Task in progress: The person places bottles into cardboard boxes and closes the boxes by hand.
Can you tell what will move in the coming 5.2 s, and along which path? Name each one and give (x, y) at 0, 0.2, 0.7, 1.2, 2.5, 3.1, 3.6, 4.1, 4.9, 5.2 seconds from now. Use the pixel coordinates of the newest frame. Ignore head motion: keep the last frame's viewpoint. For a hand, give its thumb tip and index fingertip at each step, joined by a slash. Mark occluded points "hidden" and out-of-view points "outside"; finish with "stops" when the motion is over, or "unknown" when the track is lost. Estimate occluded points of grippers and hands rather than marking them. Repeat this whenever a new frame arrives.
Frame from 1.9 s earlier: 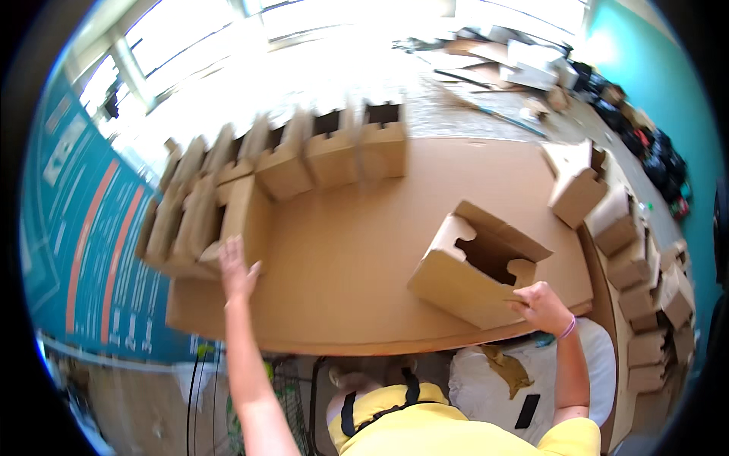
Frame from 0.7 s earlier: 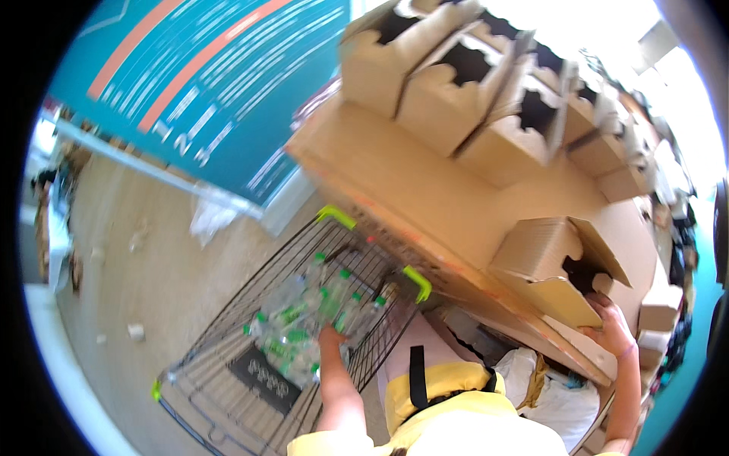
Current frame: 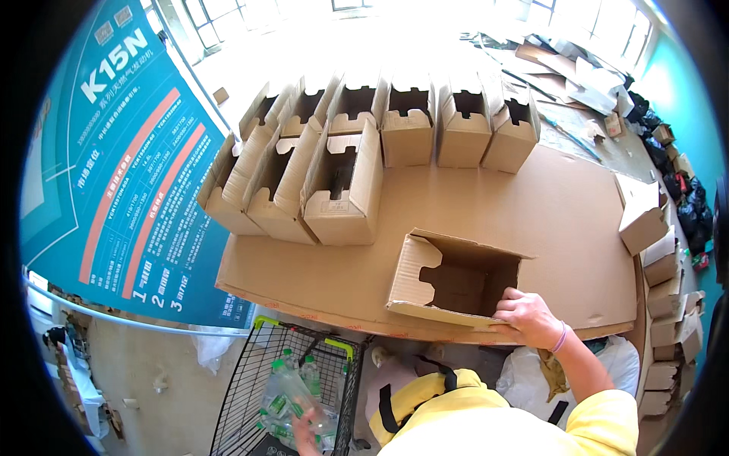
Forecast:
brown cardboard box: (458, 280) (468, 289) (480, 304) (480, 300) (475, 282) (477, 283) (471, 287) (477, 286) (487, 292) (486, 292)
clear bottle with green cap: (296, 393) (293, 349) (480, 309) (456, 308) hidden hidden hidden (474, 286) hidden hidden
clear bottle with green cap: hidden hidden hidden hidden hidden (304, 405) (335, 402) (309, 322) (456, 289) (470, 289)
left hand: (309, 411)/(305, 400) (304, 389)/(310, 336) (465, 328)/(474, 285) (437, 325)/(453, 298) (304, 399)/(300, 398) (297, 399)/(293, 396) (344, 409)/(326, 408) (339, 344)/(304, 282) (438, 320)/(444, 304) (465, 313)/(466, 299)
right hand: (493, 330)/(500, 322) (502, 334)/(513, 328) (502, 348)/(512, 343) (512, 346)/(516, 344) (524, 304)/(524, 298) (526, 311)/(532, 301) (514, 325)/(519, 314) (508, 327)/(512, 321) (504, 337)/(515, 333) (507, 334)/(513, 318)

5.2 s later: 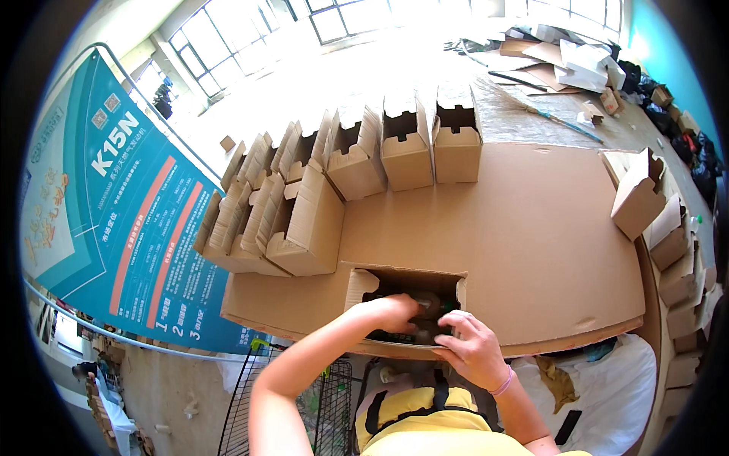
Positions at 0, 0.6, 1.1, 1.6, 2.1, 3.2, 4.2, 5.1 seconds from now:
brown cardboard box: (406, 310) (408, 305) (414, 312) (375, 282) (347, 208) (355, 217) stops
brown cardboard box: (638, 196) (638, 196) (638, 196) (638, 196) (638, 196) (641, 195) (552, 223) (446, 263)
left hand: (413, 330)/(418, 316) (370, 261)/(358, 233) (391, 334)/(402, 286) (395, 343)/(383, 303) (380, 247)/(365, 219) (357, 251)/(347, 220) (367, 258)/(357, 230) (307, 427)/(302, 423)
right hand: (439, 351)/(441, 336) (452, 323)/(477, 293) (455, 341)/(479, 324) (424, 251)/(420, 242) (398, 269)/(396, 264) (641, 205)/(655, 186) (584, 264)/(595, 271) (518, 260)/(530, 278)

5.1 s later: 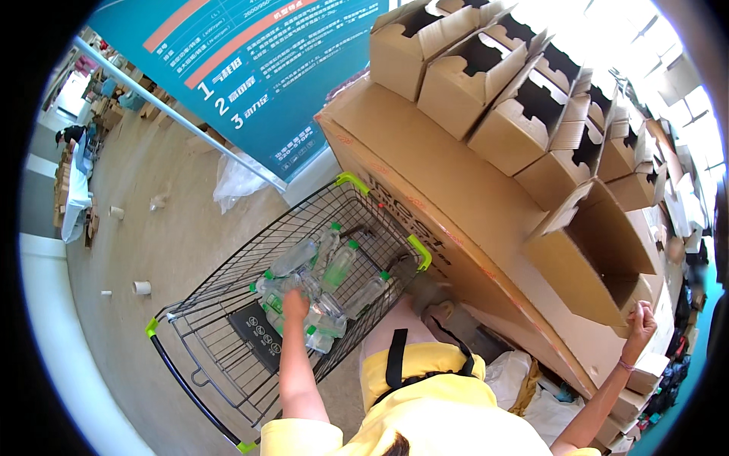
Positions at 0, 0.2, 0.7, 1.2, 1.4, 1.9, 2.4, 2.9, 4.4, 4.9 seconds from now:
brown cardboard box: (592, 256) (576, 258) (575, 249) (578, 266) (574, 264) (573, 278) (560, 268) (572, 268) (568, 268) (575, 267)
clear bottle with green cap: hidden hidden (328, 320) (324, 302) (317, 262) (631, 294) (541, 256) (569, 273) stops
clear bottle with green cap: hidden hidden hidden hidden hidden hidden hidden hidden (295, 297) (599, 211)
left hand: (309, 299)/(304, 291) (320, 325)/(320, 318) (333, 327)/(333, 323) (332, 315)/(321, 291) (342, 276)/(314, 250) (605, 317)/(638, 266) (544, 271)/(549, 269) (584, 257)/(594, 239) (298, 301)/(297, 295) (578, 271)/(572, 179)
right hand: (637, 305)/(633, 321) (624, 299)/(623, 311) (605, 302)/(612, 284) (582, 322)/(585, 315) (583, 324)/(585, 319) (578, 337)/(579, 335) (571, 332)/(573, 332) (584, 330)/(586, 328) (588, 316)/(587, 309) (574, 323)/(577, 313)

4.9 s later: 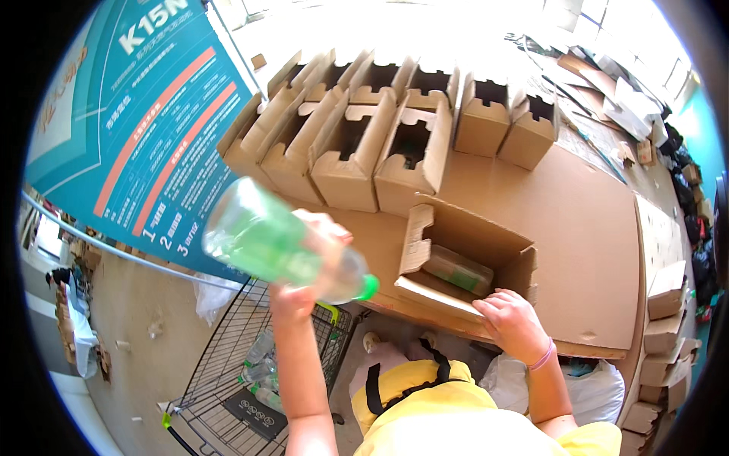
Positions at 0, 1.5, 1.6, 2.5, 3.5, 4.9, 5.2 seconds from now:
clear bottle with green cap: (287, 245) hidden hidden hidden (482, 281) stops
clear bottle with green cap: hidden hidden hidden (277, 396) (407, 256) (354, 256) (296, 219)
left hand: (317, 297)/(314, 216) (316, 274)/(318, 268) (294, 298)/(296, 293) (291, 397)/(290, 408) (405, 293)/(379, 203) (365, 281)/(356, 252) (315, 228)/(295, 210)
right hand: (483, 320)/(479, 310) (518, 305)/(520, 302) (514, 304)/(516, 300) (501, 296)/(500, 289) (490, 330)/(487, 320) (499, 299)/(515, 284) (481, 308)/(505, 289)

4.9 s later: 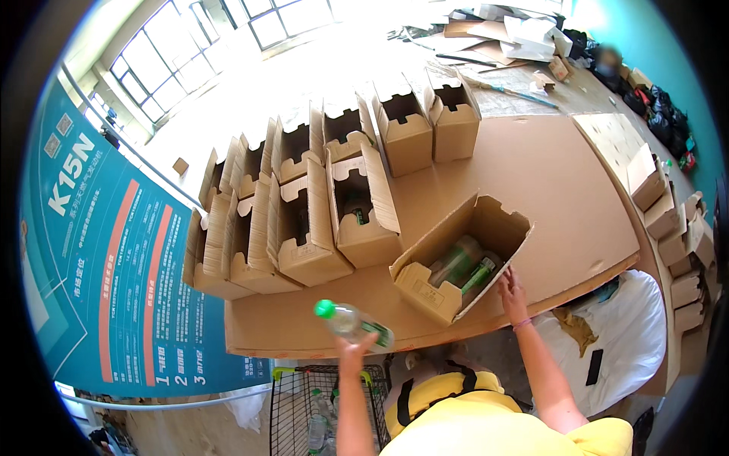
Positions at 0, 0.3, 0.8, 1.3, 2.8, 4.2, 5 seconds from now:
brown cardboard box: (461, 260) (463, 261) (461, 263) (438, 216) (439, 186) stops
clear bottle with green cap: (355, 325) (287, 314) (291, 311) (291, 311) hidden hidden hidden
left hand: (375, 337)/(354, 315) (307, 311)/(281, 304) (338, 346)/(316, 331) (448, 277)/(430, 268) (515, 295)/(515, 269) stops
right hand: (500, 283)/(507, 262) (488, 300)/(501, 271) (487, 294)/(499, 271) (461, 220)/(453, 212) (659, 229)/(668, 220) (650, 217)/(660, 207) (673, 253)/(676, 253)

